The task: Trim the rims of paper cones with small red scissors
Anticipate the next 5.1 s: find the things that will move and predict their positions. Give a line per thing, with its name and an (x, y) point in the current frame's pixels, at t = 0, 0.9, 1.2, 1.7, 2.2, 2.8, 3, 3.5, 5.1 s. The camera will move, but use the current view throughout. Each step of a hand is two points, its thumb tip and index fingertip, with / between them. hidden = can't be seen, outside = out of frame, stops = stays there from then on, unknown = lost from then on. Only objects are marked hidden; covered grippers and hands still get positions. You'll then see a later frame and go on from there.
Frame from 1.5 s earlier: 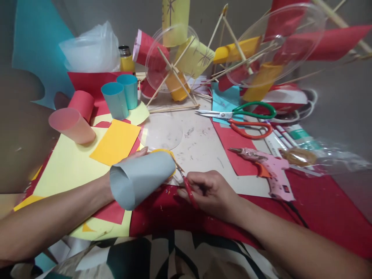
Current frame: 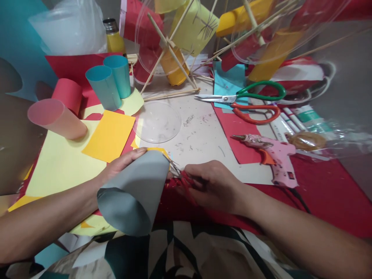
gray paper cone with yellow base: (135, 191) (138, 188) (137, 193) (139, 196) (139, 193) (143, 198) (142, 198) (141, 198) (149, 172)
small red-handled scissors: (182, 177) (185, 177) (186, 177) (189, 176) (187, 176) (187, 176) (187, 176) (187, 175) (207, 160)
left hand: (146, 149)/(157, 160) (147, 151)/(157, 161) (149, 150)/(157, 159) (149, 151)/(159, 157) (148, 150)/(158, 155) (153, 152)/(162, 161) (153, 152)/(160, 162) (152, 151)/(160, 161) (147, 144)/(157, 152)
right hand: (179, 187)/(197, 191) (178, 188)/(205, 189) (179, 195)/(202, 192) (189, 187)/(204, 189) (181, 193)/(208, 188) (180, 192)/(203, 192) (180, 191)/(205, 191) (179, 194)/(206, 192) (192, 176)/(212, 183)

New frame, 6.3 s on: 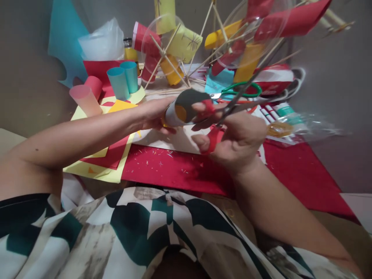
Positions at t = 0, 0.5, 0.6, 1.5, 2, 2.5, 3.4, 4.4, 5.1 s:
gray paper cone with yellow base: (186, 109) (202, 108) (200, 112) (203, 108) (186, 114) (176, 122) (159, 127) (159, 127) (165, 122)
small red-handled scissors: (224, 118) (277, 95) (275, 97) (288, 77) (244, 94) (231, 99) (174, 101) (144, 101) (234, 97)
left hand: (193, 104)/(191, 112) (156, 163)/(154, 137) (159, 174)/(158, 145) (171, 160)/(170, 135) (137, 212)/(149, 185) (133, 201)/(141, 191) (169, 98)/(170, 91) (148, 68)/(141, 99) (165, 132)/(170, 121)
right hand: (187, 137)/(192, 112) (237, 112)/(227, 92) (236, 114)/(225, 95) (240, 102)/(227, 94) (213, 112)/(209, 100) (202, 115)/(197, 107) (174, 115)/(183, 118) (201, 107)/(199, 111) (206, 112)/(213, 124)

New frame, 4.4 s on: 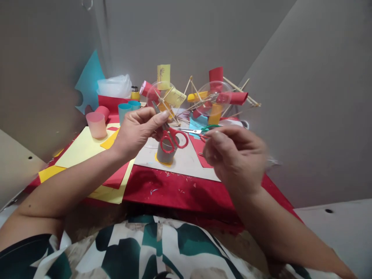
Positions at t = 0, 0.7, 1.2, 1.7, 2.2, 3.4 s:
gray paper cone with yellow base: (166, 150) (169, 146) (175, 148) (174, 145) (164, 150) (145, 151)
small red-handled scissors: (167, 129) (216, 134) (190, 133) (189, 131) (182, 137) (191, 112)
left hand: (174, 113)/(163, 128) (168, 154)/(171, 146) (167, 158)/(162, 161) (162, 149)/(171, 134) (151, 138)/(156, 142) (149, 140)/(152, 142)
right hand: (203, 136)/(201, 139) (201, 141)/(205, 150) (185, 139)/(186, 141) (188, 138)/(192, 143) (182, 140)/(184, 147) (170, 128)/(171, 136)

